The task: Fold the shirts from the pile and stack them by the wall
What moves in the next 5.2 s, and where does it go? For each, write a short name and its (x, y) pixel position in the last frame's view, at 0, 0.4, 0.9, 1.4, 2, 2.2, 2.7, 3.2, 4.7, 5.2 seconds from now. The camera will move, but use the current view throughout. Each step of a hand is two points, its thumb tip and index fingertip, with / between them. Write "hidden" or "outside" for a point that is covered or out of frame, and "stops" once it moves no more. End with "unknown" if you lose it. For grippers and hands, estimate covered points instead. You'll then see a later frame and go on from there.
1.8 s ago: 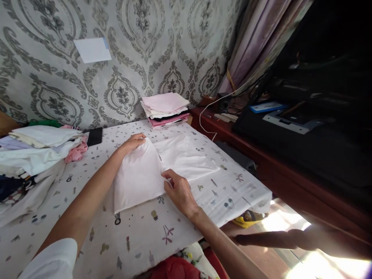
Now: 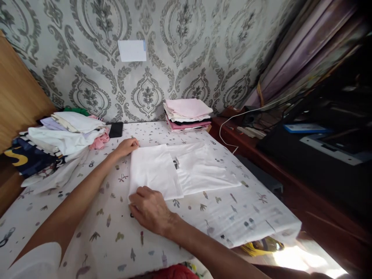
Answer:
white shirt with dark print: (176, 170) (177, 172) (175, 172) (176, 172) (176, 170) (177, 167) (175, 169) (177, 170) (209, 167) (208, 167)
left hand: (138, 147)/(139, 146) (151, 169)/(149, 156) (146, 164)/(144, 156) (141, 162)/(136, 152) (175, 202)/(170, 198) (166, 191)/(168, 193) (172, 199)/(173, 201) (166, 194)/(168, 195) (212, 161)/(207, 149) (225, 166)/(217, 153)
right hand: (133, 203)/(133, 204) (156, 150)/(156, 144) (164, 145)/(161, 145) (166, 143)/(165, 140) (176, 187)/(182, 186) (174, 182)/(179, 180) (175, 158)/(173, 158) (155, 156)/(156, 148) unknown

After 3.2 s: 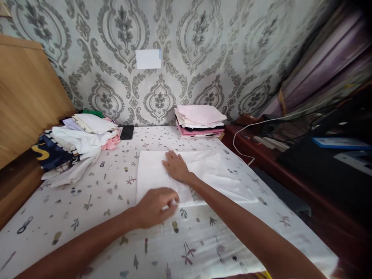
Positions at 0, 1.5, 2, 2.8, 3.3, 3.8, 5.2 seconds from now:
white shirt with dark print: (186, 178) (219, 177) (216, 178) (211, 177) (216, 179) (198, 180) (175, 187)
left hand: (174, 203)/(176, 204) (226, 172)/(219, 158) (240, 179)/(231, 163) (267, 227)/(255, 198) (201, 175)/(194, 170) (187, 172)/(182, 167) unknown

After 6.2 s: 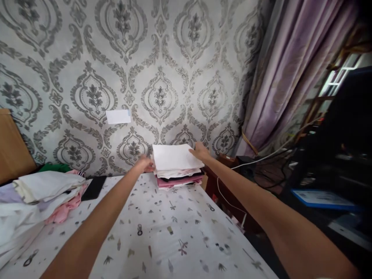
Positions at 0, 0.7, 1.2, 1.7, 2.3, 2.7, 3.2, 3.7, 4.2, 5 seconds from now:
white shirt with orange cartoon print: (48, 184) (48, 184) (38, 186) (51, 211) outside outside outside outside outside outside
left hand: (157, 161)/(151, 155) (95, 224)/(101, 219) (43, 191)/(51, 187) unknown
right hand: (186, 149)/(188, 145) (164, 160)/(163, 156) (142, 183)/(141, 183) (110, 228)/(117, 206) (91, 257)/(110, 274) (136, 205)/(131, 205) outside outside outside outside

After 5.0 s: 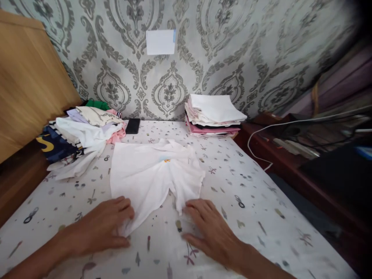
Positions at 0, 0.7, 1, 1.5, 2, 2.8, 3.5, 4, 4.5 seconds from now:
white shirt with orange cartoon print: (156, 175) (157, 196) (156, 193) (157, 191) (158, 191) (151, 189) (149, 191) (153, 187) (157, 190)
right hand: (185, 221)/(183, 212) (197, 235)/(193, 239) (164, 170)/(158, 163) (184, 149)/(186, 143) (184, 143)/(184, 143) (121, 143)/(121, 140) (122, 143)/(122, 142) (140, 179)/(132, 173) (196, 250)/(189, 230)

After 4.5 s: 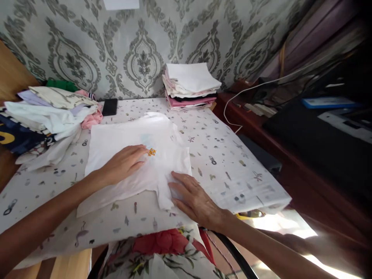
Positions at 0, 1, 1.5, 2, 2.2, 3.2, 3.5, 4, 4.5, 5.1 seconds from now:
white shirt with orange cartoon print: (138, 161) (142, 162) (141, 167) (142, 168) (141, 167) (145, 172) (147, 172) (147, 170) (144, 170) (143, 169)
left hand: (144, 162)/(149, 155) (150, 195)/(155, 199) (131, 146)/(131, 137) (106, 129)/(109, 129) (103, 128)/(104, 130) (155, 137)/(164, 128) (159, 139)/(164, 142) (153, 152)/(158, 150) (93, 148)/(97, 151) (103, 145)/(109, 147)
right hand: (175, 200)/(169, 188) (200, 204)/(196, 210) (158, 136)/(154, 133) (151, 119)/(150, 115) (152, 113)/(152, 112) (174, 125)/(172, 124) (176, 125)/(174, 124) (177, 123)/(175, 119) (166, 150)/(160, 152) (156, 133)/(154, 138)

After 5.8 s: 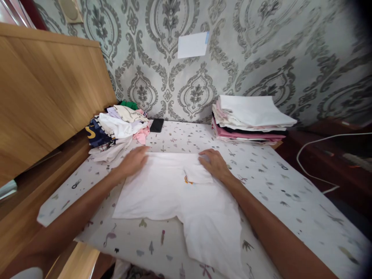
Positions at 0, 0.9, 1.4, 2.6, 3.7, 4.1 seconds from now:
left hand: (146, 157)/(149, 150) (144, 160)/(149, 156) (157, 163)/(154, 151) (201, 163)/(194, 166) (181, 175)/(185, 180) (198, 162)/(199, 163)
right hand: (201, 158)/(199, 156) (200, 158)/(198, 156) (214, 150)/(210, 148) (217, 167)/(212, 165) (207, 184)/(206, 163) (227, 158)/(219, 156)

